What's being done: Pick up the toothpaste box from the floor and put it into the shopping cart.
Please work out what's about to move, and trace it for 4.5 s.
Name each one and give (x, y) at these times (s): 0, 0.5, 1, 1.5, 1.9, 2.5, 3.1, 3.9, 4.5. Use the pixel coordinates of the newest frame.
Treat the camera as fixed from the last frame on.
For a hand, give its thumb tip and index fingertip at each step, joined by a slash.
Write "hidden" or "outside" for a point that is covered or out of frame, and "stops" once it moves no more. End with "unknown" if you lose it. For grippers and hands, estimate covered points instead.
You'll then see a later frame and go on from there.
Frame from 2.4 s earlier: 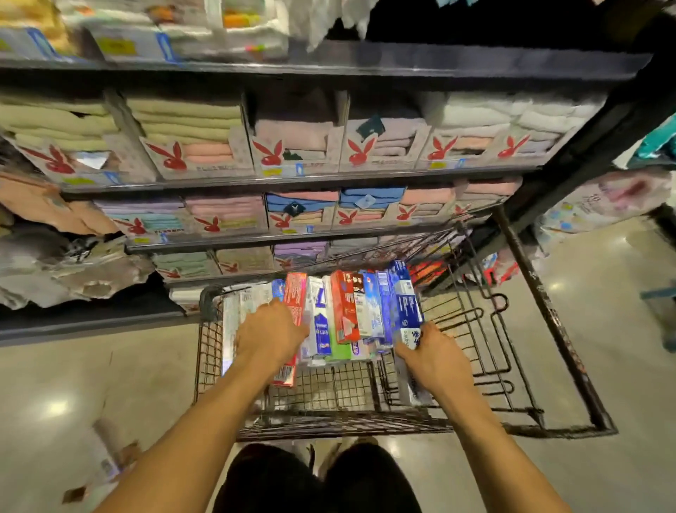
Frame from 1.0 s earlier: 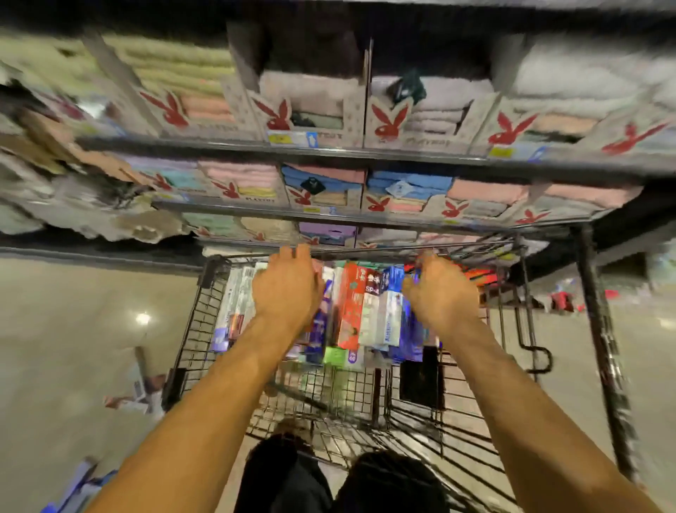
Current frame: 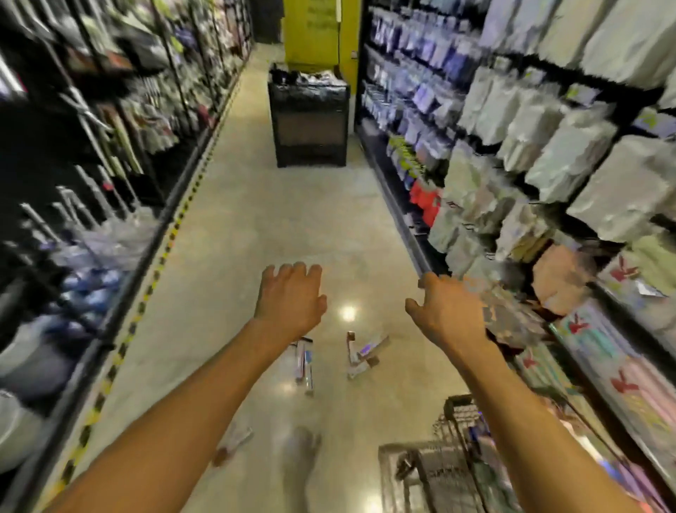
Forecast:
white and maroon toothpaste box with barcode: (232, 445) (232, 445) (232, 445) (232, 445) (244, 436) (254, 364) (256, 266) (430, 359) (546, 377)
light blue toothpaste box: (308, 372) (308, 372) (308, 372) (308, 372) (308, 366) (299, 347) (314, 265) (528, 471) outside
left hand: (324, 295)/(315, 272) (174, 346)/(170, 332) (209, 386)/(211, 373) (224, 448)/(228, 435) (240, 443)/(237, 434) (252, 368)/(246, 363) (261, 265)/(253, 260) (438, 377)/(432, 352) (551, 394)/(538, 366)
right hand: (405, 297)/(421, 287) (262, 319)/(274, 308) (255, 343)/(262, 336) (286, 388)/(294, 378) (303, 380)/(310, 372) (295, 357)/(302, 353) (298, 272)/(314, 272) (486, 453)/(524, 488) outside

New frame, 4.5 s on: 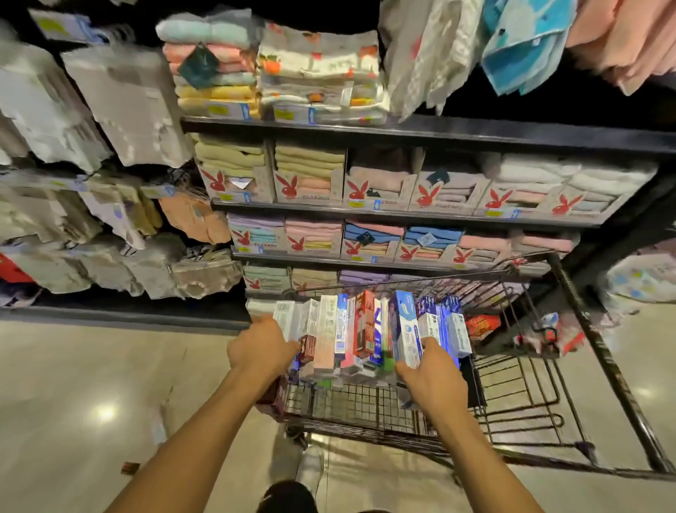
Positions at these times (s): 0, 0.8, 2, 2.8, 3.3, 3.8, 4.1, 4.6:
white and maroon toothpaste box with barcode: (282, 330) (295, 313) (295, 321) stops
light blue toothpaste box: (407, 336) (388, 317) (387, 325) stops
left hand: (297, 337)/(269, 327) (301, 320)/(289, 315) (259, 263)/(235, 255) outside outside (92, 510)/outside outside outside
right hand: (394, 358)/(417, 354) (376, 327)/(383, 327) (324, 231)/(331, 219) outside (86, 486)/(101, 458) (139, 457)/(150, 442) (148, 441)/(162, 429) (156, 450)/(162, 432)

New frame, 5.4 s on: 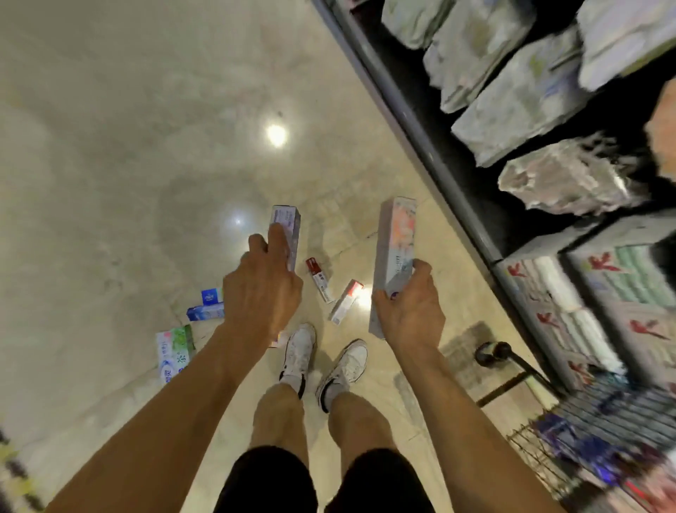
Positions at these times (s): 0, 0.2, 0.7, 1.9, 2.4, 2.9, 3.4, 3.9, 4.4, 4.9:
white and purple toothpaste box: (283, 254) (325, 232) (664, 356) outside outside outside outside stops
pink and silver toothpaste box: (395, 259) (468, 275) outside outside outside outside stops
left hand: (288, 277)/(276, 239) (343, 274)/(329, 203) outside outside outside outside unknown
right hand: (375, 287)/(410, 264) (445, 317)/(502, 287) outside outside outside outside unknown

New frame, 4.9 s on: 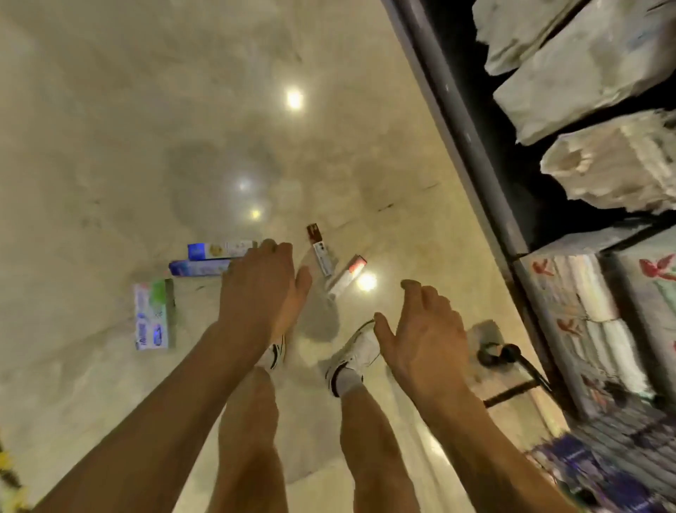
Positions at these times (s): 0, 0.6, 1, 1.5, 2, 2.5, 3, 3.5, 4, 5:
maroon and white toothpaste box: (319, 250) (319, 250) (317, 249) (336, 245) (523, 234) hidden hidden outside outside outside
shiny maroon and white toothpaste box: (346, 277) (346, 277) (349, 276) (386, 269) (568, 293) outside hidden outside outside outside
left hand: (304, 266)/(286, 258) (325, 247)/(309, 246) (326, 252)/(313, 239) (337, 255)/(329, 239) (523, 281)/(498, 218) unknown
right hand: (378, 319)/(404, 294) (331, 286)/(356, 277) (335, 285)/(353, 279) (370, 282)/(389, 278) (549, 356)/(603, 348) unknown

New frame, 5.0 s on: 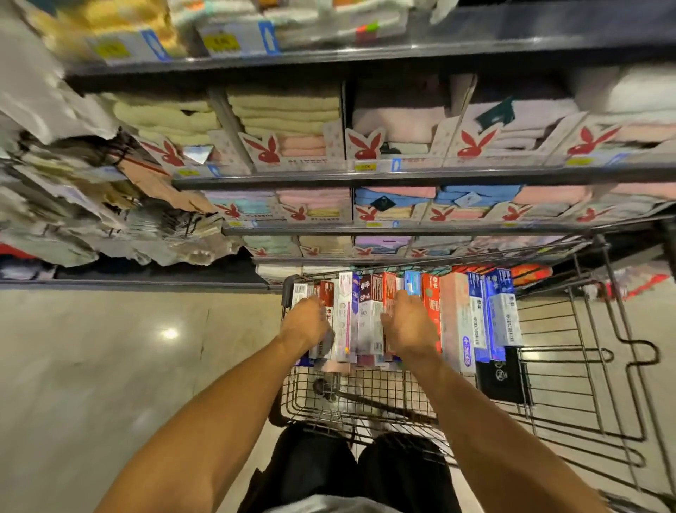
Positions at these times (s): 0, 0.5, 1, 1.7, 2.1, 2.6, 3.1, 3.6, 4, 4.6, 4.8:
maroon and white toothpaste box: (325, 307) (322, 321) stops
left hand: (321, 315)/(319, 309) (234, 338)/(206, 320) outside outside outside outside outside outside outside outside outside
right hand: (383, 314)/(395, 301) (318, 299)/(330, 257) outside outside outside outside outside outside outside outside outside

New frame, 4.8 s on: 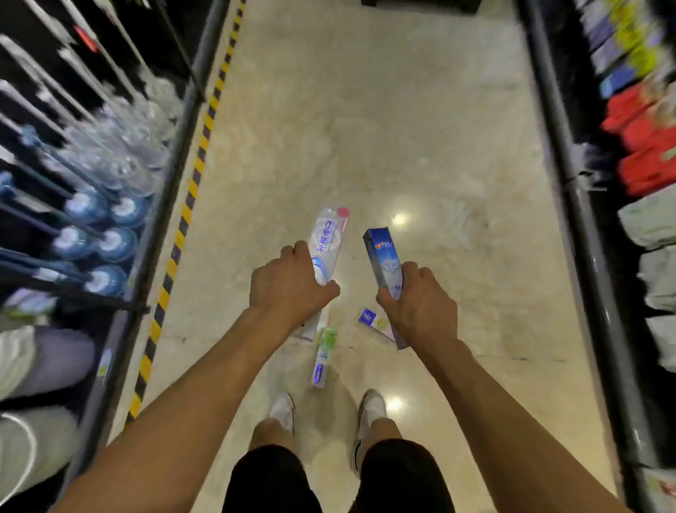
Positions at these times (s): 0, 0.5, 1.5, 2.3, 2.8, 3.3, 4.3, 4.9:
white toothpaste box with pink corner: (322, 259) (470, 81) hidden hidden hidden outside hidden hidden
blue Crest toothpaste box: (388, 275) outside hidden hidden hidden outside hidden hidden
left hand: (331, 282)/(302, 263) (532, 137)/(441, 30) unknown
right hand: (384, 286)/(400, 280) outside unknown

